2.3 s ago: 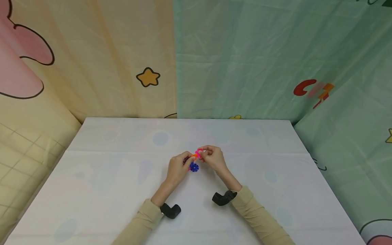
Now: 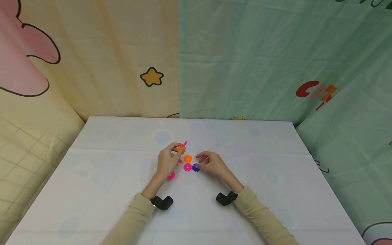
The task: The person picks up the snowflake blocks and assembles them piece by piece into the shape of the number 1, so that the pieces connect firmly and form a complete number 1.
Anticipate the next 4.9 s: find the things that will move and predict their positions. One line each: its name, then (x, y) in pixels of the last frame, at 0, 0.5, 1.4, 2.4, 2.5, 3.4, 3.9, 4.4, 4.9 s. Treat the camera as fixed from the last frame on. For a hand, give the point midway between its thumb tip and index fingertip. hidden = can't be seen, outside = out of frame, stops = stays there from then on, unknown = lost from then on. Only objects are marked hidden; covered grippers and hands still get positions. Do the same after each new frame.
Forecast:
chain of linked snowflake blocks: (179, 150) (180, 151) (182, 151) (183, 154) (183, 154) (185, 155) stops
blue snowflake block: (196, 167) (196, 166) (197, 167) (200, 149) (200, 147) (199, 146) (199, 146) stops
left hand: (183, 147) (183, 147) (184, 149) (189, 151) (189, 152) (191, 153) stops
right hand: (194, 163) (193, 168) (195, 167) (199, 148) (199, 146) (197, 144) (196, 145) (196, 146) (196, 148)

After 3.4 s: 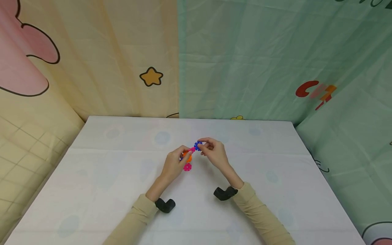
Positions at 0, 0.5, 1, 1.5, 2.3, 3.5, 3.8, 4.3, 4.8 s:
chain of linked snowflake blocks: (184, 155) (185, 155) (186, 155) (187, 155) (185, 156) (179, 148) (179, 148) (180, 149) (180, 151)
blue snowflake block: (198, 146) (198, 146) (198, 148) (198, 149) (196, 148) (184, 142) (185, 141) (186, 144) (187, 145)
left hand: (190, 153) (191, 154) (191, 155) (192, 156) (193, 151) (182, 146) (183, 146) (185, 147) (185, 149)
right hand: (196, 144) (196, 145) (196, 146) (195, 148) (196, 144) (190, 155) (188, 157) stops

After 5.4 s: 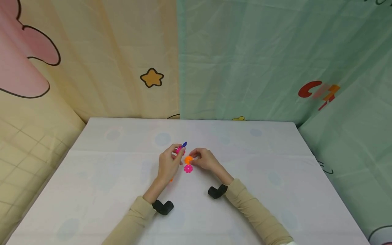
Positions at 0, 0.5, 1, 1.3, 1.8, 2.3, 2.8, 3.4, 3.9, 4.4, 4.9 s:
orange snowflake block: (189, 160) (189, 160) (190, 160) (190, 159) (195, 149) (195, 143) (194, 144) (193, 145) (193, 147) stops
left hand: (183, 148) (184, 149) (184, 149) (184, 149) (184, 150) (187, 150) (187, 150) (188, 153) stops
right hand: (188, 160) (190, 160) (189, 160) (191, 158) (195, 147) (195, 140) (193, 140) (192, 141) (192, 144) stops

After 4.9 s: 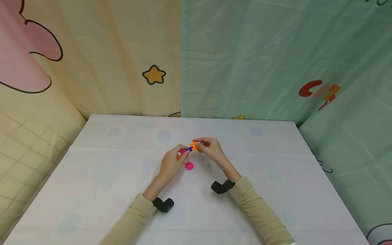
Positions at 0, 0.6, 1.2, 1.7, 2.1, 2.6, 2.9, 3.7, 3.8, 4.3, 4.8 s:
blue snowflake block: (189, 149) (188, 149) (188, 148) (186, 147) (186, 146) (183, 144) (183, 143) (185, 145) (186, 146) (188, 148) (189, 148)
orange snowflake block: (194, 146) (193, 145) (193, 145) (192, 143) (191, 142) (188, 139) (188, 139) (190, 141) (190, 142) (193, 144) (194, 144)
pink snowflake block: (189, 166) (189, 166) (189, 166) (189, 166) (189, 166) (189, 166) (190, 165) (201, 146) (201, 142) (201, 137) (201, 138)
left hand: (188, 151) (190, 147) (189, 148) (188, 146) (187, 145) (185, 143) (185, 143) (187, 145) (187, 145) (190, 147) (191, 147)
right hand: (193, 143) (193, 142) (193, 142) (196, 144) (191, 158) (187, 167) (190, 166) (200, 144) (201, 141) (201, 135) (199, 136)

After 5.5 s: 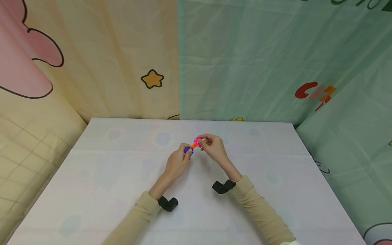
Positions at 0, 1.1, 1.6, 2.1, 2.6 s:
chain of linked snowflake blocks: (187, 151) (195, 160) stops
blue snowflake block: (189, 150) (196, 147) stops
left hand: (190, 150) (193, 146) (194, 147) (191, 162) (194, 163)

